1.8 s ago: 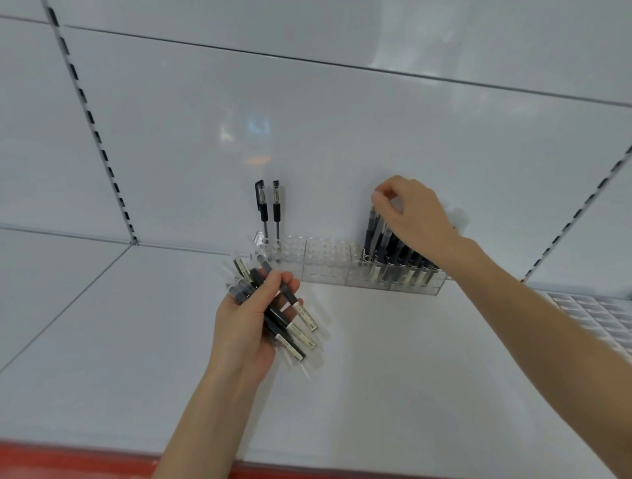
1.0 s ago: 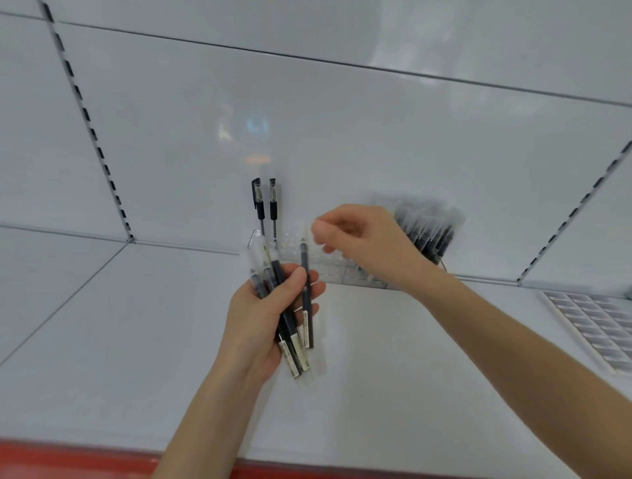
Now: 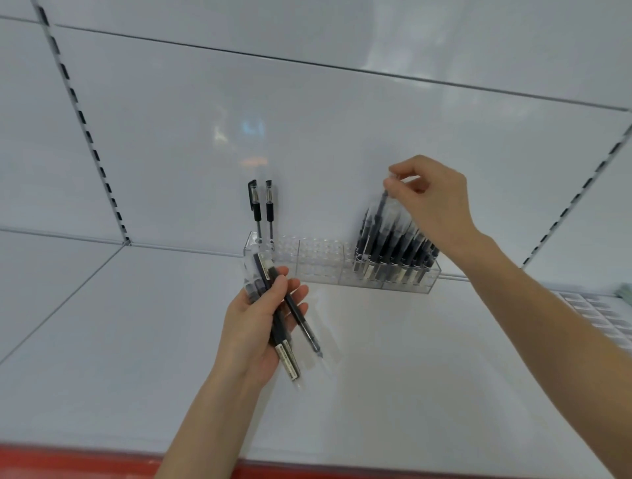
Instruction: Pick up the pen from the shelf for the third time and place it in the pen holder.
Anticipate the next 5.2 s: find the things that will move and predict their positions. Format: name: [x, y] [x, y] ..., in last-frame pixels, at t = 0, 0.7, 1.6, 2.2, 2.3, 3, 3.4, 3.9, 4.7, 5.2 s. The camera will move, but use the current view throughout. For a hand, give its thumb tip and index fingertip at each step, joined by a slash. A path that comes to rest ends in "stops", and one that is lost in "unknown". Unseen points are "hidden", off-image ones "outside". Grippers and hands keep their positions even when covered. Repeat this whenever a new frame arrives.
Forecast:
bunch of black pens with clear caps: [275, 318] [266, 316] [253, 323] [266, 326] [266, 325] [273, 320] [252, 316] [271, 329] [269, 319] [280, 310]
black pen with clear cap: [297, 314] [296, 295] [369, 198] [357, 224] [354, 231] stops
black pen with clear cap: hidden hidden hidden hidden hidden [283, 285] [303, 283] [372, 218] [360, 236] hidden
black pen with clear cap: hidden hidden hidden hidden hidden hidden hidden hidden [298, 312] [311, 306]
black pen with clear cap: hidden hidden hidden hidden hidden hidden hidden hidden [264, 324] [277, 312]
left hand: [286, 276]/[293, 268] [274, 268]/[275, 259] [252, 275]/[259, 271] [271, 279]/[281, 272] [271, 280]/[281, 273] [271, 265]/[275, 258] [247, 264]/[246, 261] [270, 273]/[278, 268] [274, 271]/[259, 252] [286, 263]/[278, 244]
right hand: [390, 178]/[387, 171] [367, 206]/[364, 211] [381, 169]/[387, 161] [359, 184]/[359, 183] [356, 187]/[356, 178] [315, 283]/[315, 292] [344, 284]/[341, 280] [384, 167]/[384, 164] [367, 190]/[362, 186] [312, 321]/[309, 313]

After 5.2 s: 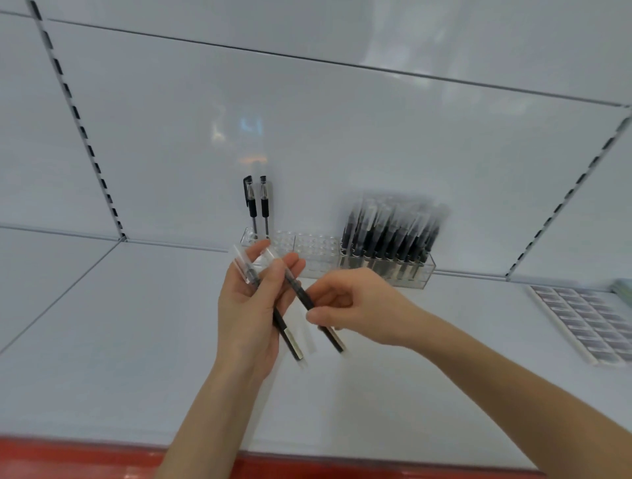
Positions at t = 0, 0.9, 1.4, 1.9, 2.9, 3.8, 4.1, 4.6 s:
black pen with clear cap: [304, 300] [353, 208] [356, 215] [352, 229] hidden hidden hidden hidden
black pen with clear cap: [271, 306] [267, 321] [268, 317] [269, 314] [333, 239] [342, 201] [339, 222] [337, 230]
left hand: [280, 258]/[272, 239] [256, 257]/[272, 254] [254, 257]/[267, 251] [254, 258]/[264, 250] [304, 292]/[305, 276] [319, 342]/[303, 309] [319, 342]/[303, 309] [315, 339]/[298, 318]
right hand: [305, 315]/[302, 307] [364, 179]/[362, 148] [366, 177]/[364, 162] [364, 189]/[359, 189] [352, 200]/[354, 197] [359, 158]/[353, 160] [353, 182]/[348, 184] [357, 195]/[349, 184]

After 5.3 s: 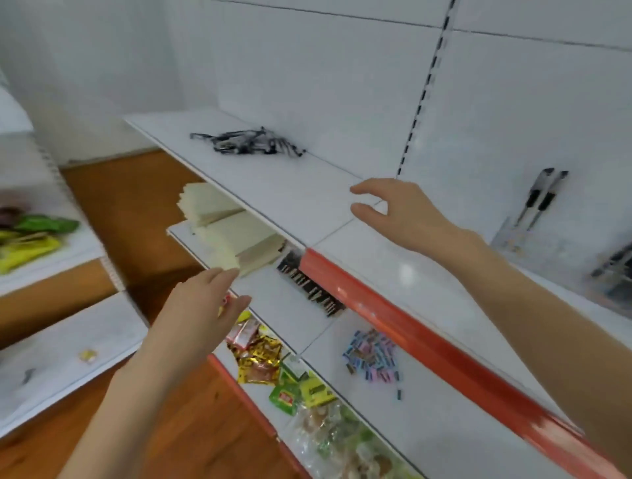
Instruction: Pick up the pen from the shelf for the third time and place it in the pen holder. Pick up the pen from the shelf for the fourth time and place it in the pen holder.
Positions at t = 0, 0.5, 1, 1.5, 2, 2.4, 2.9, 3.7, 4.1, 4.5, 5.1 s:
bunch of assorted black pens: [242, 142] [242, 142] [242, 142] [242, 142] [242, 142] [242, 142] [237, 140] [250, 141] [252, 138] [242, 129] [225, 128]
black pen with clear cap: hidden hidden hidden hidden hidden hidden hidden hidden hidden [258, 134] [246, 120]
left hand: [250, 295]/[238, 268] outside [59, 297]/[60, 286] [87, 216]/[93, 211] [122, 151]/[138, 157] [198, 125]/[207, 124] [240, 138]/[230, 128] [238, 143]/[240, 136] [246, 138]/[241, 131] [238, 125]/[235, 124] [222, 118]/[223, 116]
right hand: [352, 202]/[348, 185] [167, 354]/[174, 336] [169, 282]/[176, 276] [164, 219]/[173, 218] [152, 165]/[157, 163] [215, 134]/[218, 136] [247, 136]/[256, 148] [254, 146]/[250, 140] [253, 143]/[248, 138] [256, 141]/[250, 140] [246, 110]/[241, 108]

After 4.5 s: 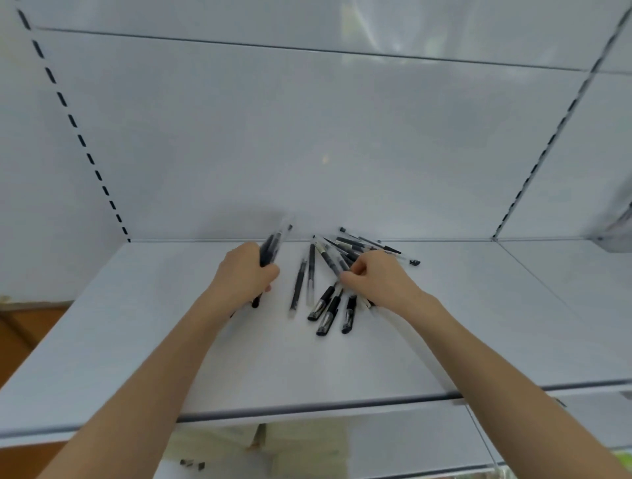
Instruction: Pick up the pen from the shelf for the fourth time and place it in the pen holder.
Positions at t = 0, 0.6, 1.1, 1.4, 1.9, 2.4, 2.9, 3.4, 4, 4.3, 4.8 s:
bunch of assorted black pens: [265, 262] [340, 294] [577, 361] outside outside outside outside outside outside outside outside
black pen with clear cap: [334, 261] [411, 265] outside outside outside outside outside outside hidden hidden hidden
left hand: [273, 263]/[267, 265] [369, 287]/[363, 281] outside outside outside outside outside outside outside outside outside
right hand: [344, 274]/[364, 283] [416, 252]/[408, 253] outside outside outside outside outside outside outside outside outside

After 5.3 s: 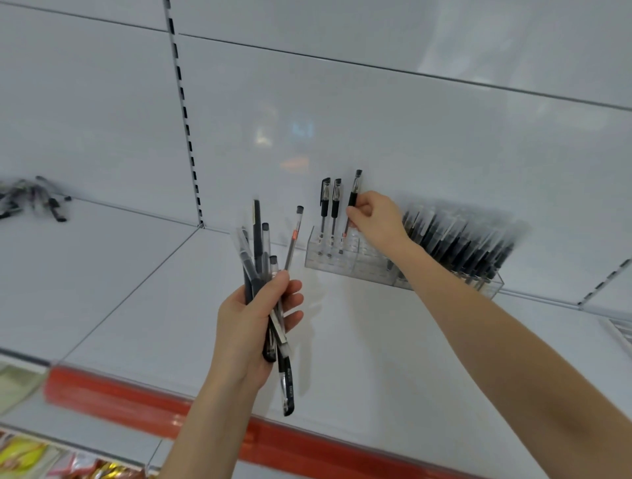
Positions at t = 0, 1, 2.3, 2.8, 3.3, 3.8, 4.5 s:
bunch of assorted black pens: [269, 299] [305, 304] [259, 297] [250, 293] [236, 279] [270, 282] [248, 294]
gel pen with black grip and clip: [288, 260] [331, 270] [365, 194] [361, 216] stops
gel pen with black grip and clip: hidden hidden [285, 336] [301, 333] [309, 298] [371, 212] [337, 198]
black pen with clear cap: hidden hidden [252, 238] [247, 240] [219, 232] [268, 243] [245, 252]
left hand: [287, 271]/[290, 276] [324, 276]/[328, 278] [276, 276]/[280, 267] [275, 275]/[272, 261] [265, 263]/[254, 251] [291, 262]/[291, 274] [267, 281]/[267, 278]
right hand: [349, 208]/[349, 207] [337, 231]/[333, 239] [366, 187]/[370, 174] [362, 215]/[363, 204] [354, 236]/[349, 249] [417, 203]/[420, 199] [345, 166]/[345, 158]

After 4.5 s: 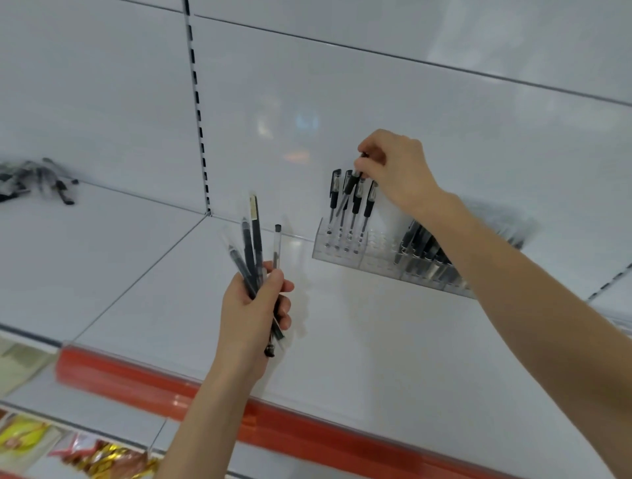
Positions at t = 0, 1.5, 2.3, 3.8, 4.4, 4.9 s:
bunch of assorted black pens: [259, 281] [277, 272] [267, 275] [314, 282] [315, 283] [320, 283]
gel pen with black grip and clip: [349, 190] [343, 204] stops
gel pen with black grip and clip: [275, 281] [376, 198] [348, 197] [349, 210] stops
black pen with clear cap: [257, 240] [292, 233] [286, 236] [434, 200] [427, 212] [421, 226]
left hand: [278, 269]/[279, 267] [294, 261]/[306, 263] [288, 271]/[291, 260] [330, 270]/[333, 278] [329, 271]/[333, 281] [315, 264]/[340, 272]
right hand: [359, 157]/[358, 149] [370, 201]/[369, 192] [347, 199]/[348, 198] [439, 177]/[449, 165] [441, 176]/[441, 158] [435, 185]/[431, 183]

